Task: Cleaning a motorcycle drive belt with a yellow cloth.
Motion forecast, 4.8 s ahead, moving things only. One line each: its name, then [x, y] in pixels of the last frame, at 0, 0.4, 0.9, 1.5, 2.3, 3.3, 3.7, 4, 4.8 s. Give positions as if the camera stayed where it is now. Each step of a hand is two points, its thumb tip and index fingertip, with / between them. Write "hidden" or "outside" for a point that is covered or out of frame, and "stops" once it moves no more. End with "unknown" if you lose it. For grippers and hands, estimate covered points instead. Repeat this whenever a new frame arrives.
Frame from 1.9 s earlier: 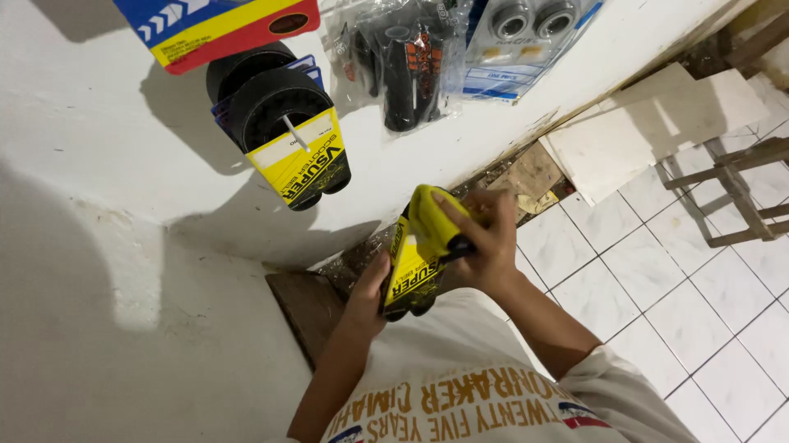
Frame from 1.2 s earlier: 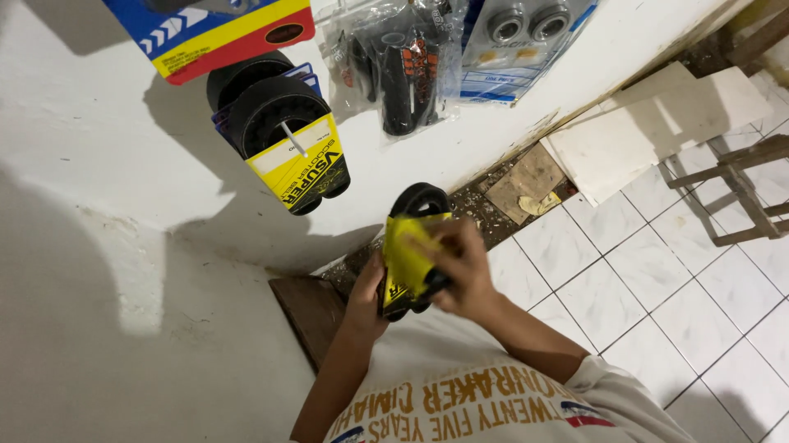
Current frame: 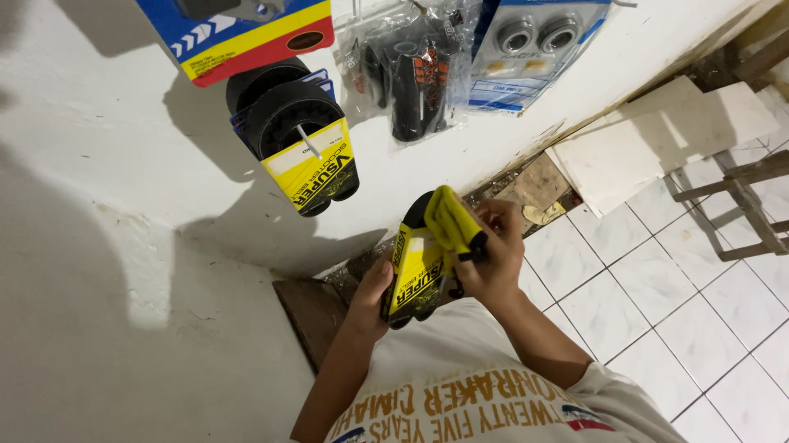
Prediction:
black drive belt in yellow sleeve: [419, 261] [407, 245] [417, 262] [419, 257] [426, 260] [399, 244] [410, 251] [391, 238] [407, 245]
yellow cloth with black trim: [454, 224] [407, 297] [447, 235] [435, 258] [449, 254] [437, 304] [443, 261] [424, 306] [426, 297]
left hand: [388, 264]/[411, 248] [364, 253]/[405, 242] [388, 263]/[411, 247] [386, 260]/[412, 243] [394, 262]/[421, 247] [359, 251]/[396, 241] [370, 259]/[405, 244] [357, 251]/[393, 238] [371, 259]/[404, 247]
right hand: [457, 249]/[463, 202] [416, 316]/[396, 285] [454, 255]/[449, 207] [447, 287]/[436, 237] [443, 272]/[451, 239] [451, 323]/[433, 295] [451, 281]/[444, 245] [440, 320]/[412, 292] [443, 315]/[412, 286]

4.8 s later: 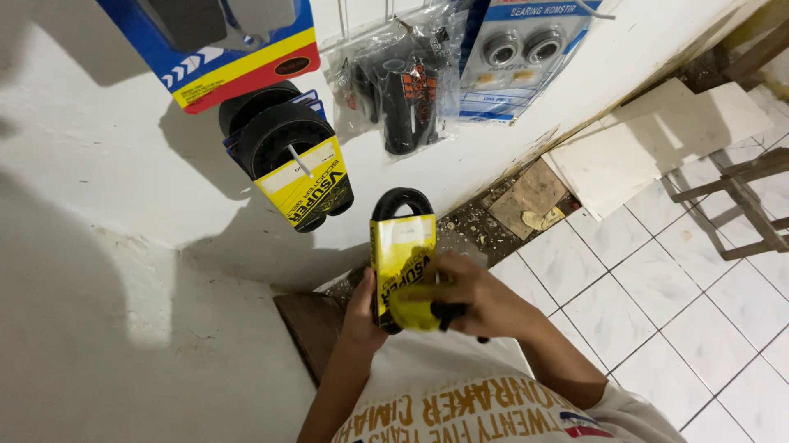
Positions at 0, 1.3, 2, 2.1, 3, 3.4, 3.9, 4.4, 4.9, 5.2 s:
black drive belt in yellow sleeve: [403, 256] [409, 256] [402, 255] [398, 257] [412, 268] stops
yellow cloth with black trim: [422, 308] [403, 327] [402, 322] [399, 341] [419, 276] [420, 268] [446, 239] [448, 242] [438, 256] [423, 268]
left hand: [368, 271]/[400, 258] [364, 261]/[415, 258] [362, 267]/[404, 258] [358, 267]/[401, 257] [377, 275]/[403, 263] [377, 278]/[401, 261] [389, 284]/[408, 263] [387, 284]/[407, 260] stops
right hand: [439, 325]/[407, 297] [418, 343]/[387, 319] [407, 338]/[386, 314] [427, 359]/[385, 338] [416, 302]/[412, 263] [435, 301]/[418, 252] [447, 260]/[450, 218] [451, 265]/[455, 221] [438, 279]/[434, 239] [431, 306]/[420, 252]

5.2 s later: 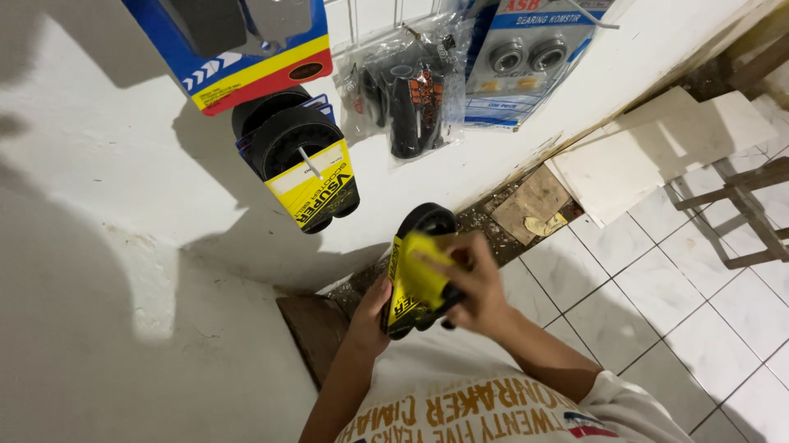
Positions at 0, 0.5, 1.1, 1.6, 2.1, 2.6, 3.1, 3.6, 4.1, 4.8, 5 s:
yellow cloth with black trim: [425, 268] [444, 247] [415, 272] [453, 234] [464, 230] [467, 231] [426, 263] [404, 310] [411, 301] [434, 251] [442, 246]
right hand: [433, 306]/[422, 253] [449, 274]/[444, 226] [424, 302]/[412, 256] [463, 260]/[464, 213] [465, 254]/[467, 212] [468, 267]/[468, 217] [429, 300]/[416, 252] [406, 322]/[390, 296] [433, 330]/[406, 275] [433, 298]/[426, 242] [454, 270]/[455, 220]

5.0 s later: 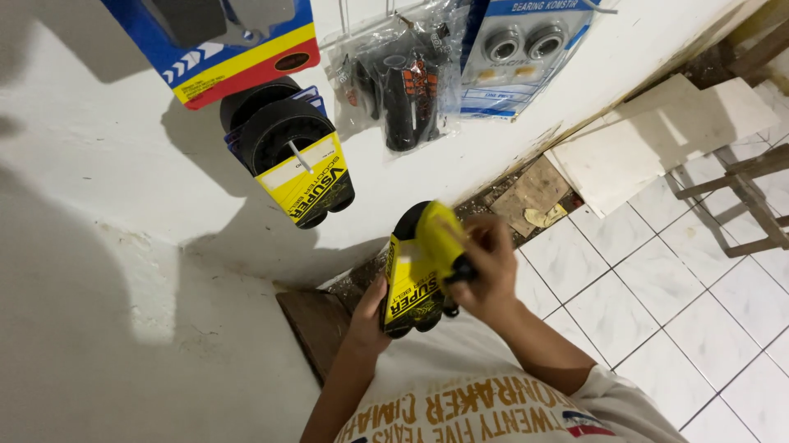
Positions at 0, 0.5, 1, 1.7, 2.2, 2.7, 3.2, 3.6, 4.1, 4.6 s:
yellow cloth with black trim: [443, 242] [427, 253] [456, 236] [449, 246] [448, 233] [458, 258] [408, 290] [459, 245] [466, 234] [419, 268]
left hand: [382, 276]/[412, 260] [383, 276]/[411, 262] [373, 275]/[405, 262] [389, 280]/[420, 271] [377, 278]/[407, 266] [368, 273]/[399, 259] [379, 282]/[405, 270] [361, 276]/[399, 260] [379, 283]/[406, 269] [381, 278]/[409, 265]
right hand: [455, 267]/[456, 217] [442, 279]/[437, 227] [467, 263]/[458, 211] [455, 263]/[455, 216] [449, 262]/[453, 216] [462, 281]/[458, 245] [414, 306]/[393, 273] [465, 265]/[464, 220] [471, 255]/[471, 209] [428, 281]/[419, 245]

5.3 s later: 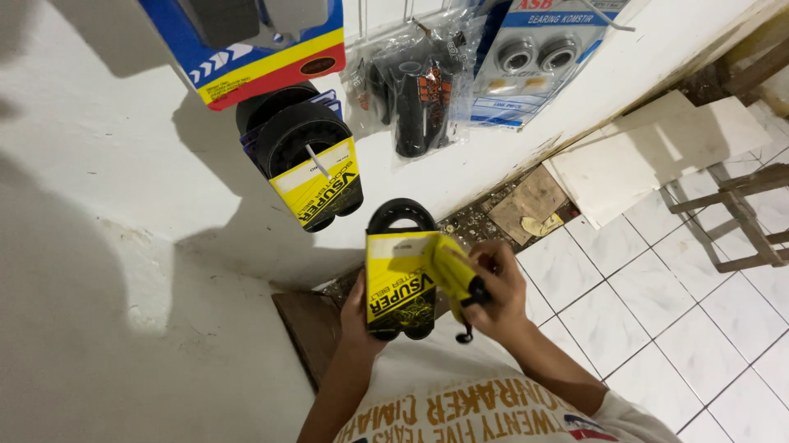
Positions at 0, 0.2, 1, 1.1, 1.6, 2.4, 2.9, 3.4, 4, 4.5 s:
black drive belt in yellow sleeve: [401, 269] [421, 280] [407, 275] [401, 271] [416, 277] [411, 281] [414, 280] [408, 276] [422, 277] [409, 276]
yellow cloth with black trim: [455, 272] [462, 244] [457, 261] [454, 280] [425, 271] [466, 266] [486, 262] [475, 268] [429, 278] [463, 263]
left hand: [360, 274]/[391, 261] [384, 286]/[417, 278] [368, 277]/[396, 268] [362, 274]/[395, 262] [382, 281]/[409, 270] [366, 286]/[397, 271] [371, 288]/[399, 274] [367, 286]/[397, 270] [390, 286]/[413, 268] [370, 282]/[398, 268]
right hand: [460, 293]/[454, 252] [466, 263]/[468, 219] [463, 284]/[463, 243] [464, 301]/[463, 264] [432, 305]/[428, 250] [464, 288]/[462, 264] [480, 274]/[484, 242] [488, 290]/[500, 250] [440, 291]/[428, 252] [466, 281]/[467, 240]

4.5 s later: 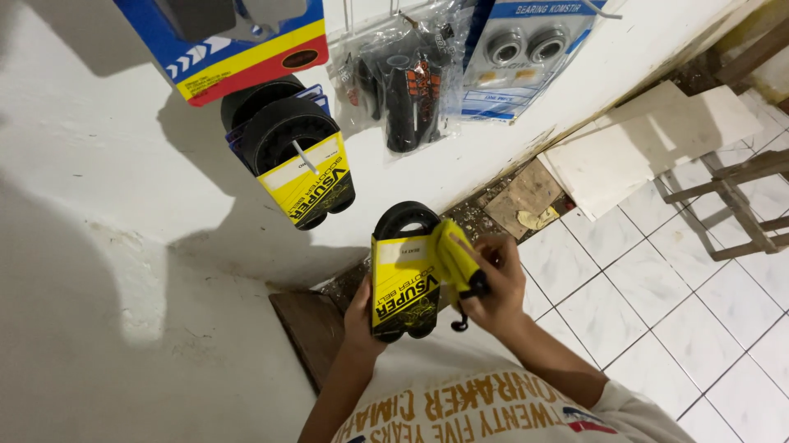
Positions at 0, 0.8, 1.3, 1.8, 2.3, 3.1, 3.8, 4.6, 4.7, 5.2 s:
black drive belt in yellow sleeve: [404, 272] [412, 275] [419, 274] [419, 269] [420, 267] [406, 256] [410, 255] [405, 253] [394, 251] [389, 249]
yellow cloth with black trim: [457, 258] [454, 239] [469, 236] [429, 258] [418, 277] [407, 331] [418, 303] [433, 291] [426, 334] [423, 329]
left hand: [366, 278]/[393, 264] [376, 278]/[408, 268] [384, 277]/[415, 270] [384, 274]/[412, 267] [381, 275]/[409, 267] [368, 267]/[401, 257] [370, 267]/[399, 254] [363, 264]/[395, 251] [355, 260]/[397, 248] [355, 257]/[394, 241]
right hand: [461, 276]/[461, 234] [454, 268]/[458, 217] [472, 257]/[477, 216] [428, 296]/[420, 247] [431, 313]/[409, 287] [414, 334]/[397, 301] [429, 331]/[407, 303] [443, 295]/[431, 263] [432, 338]/[408, 312] [430, 332]/[406, 309]

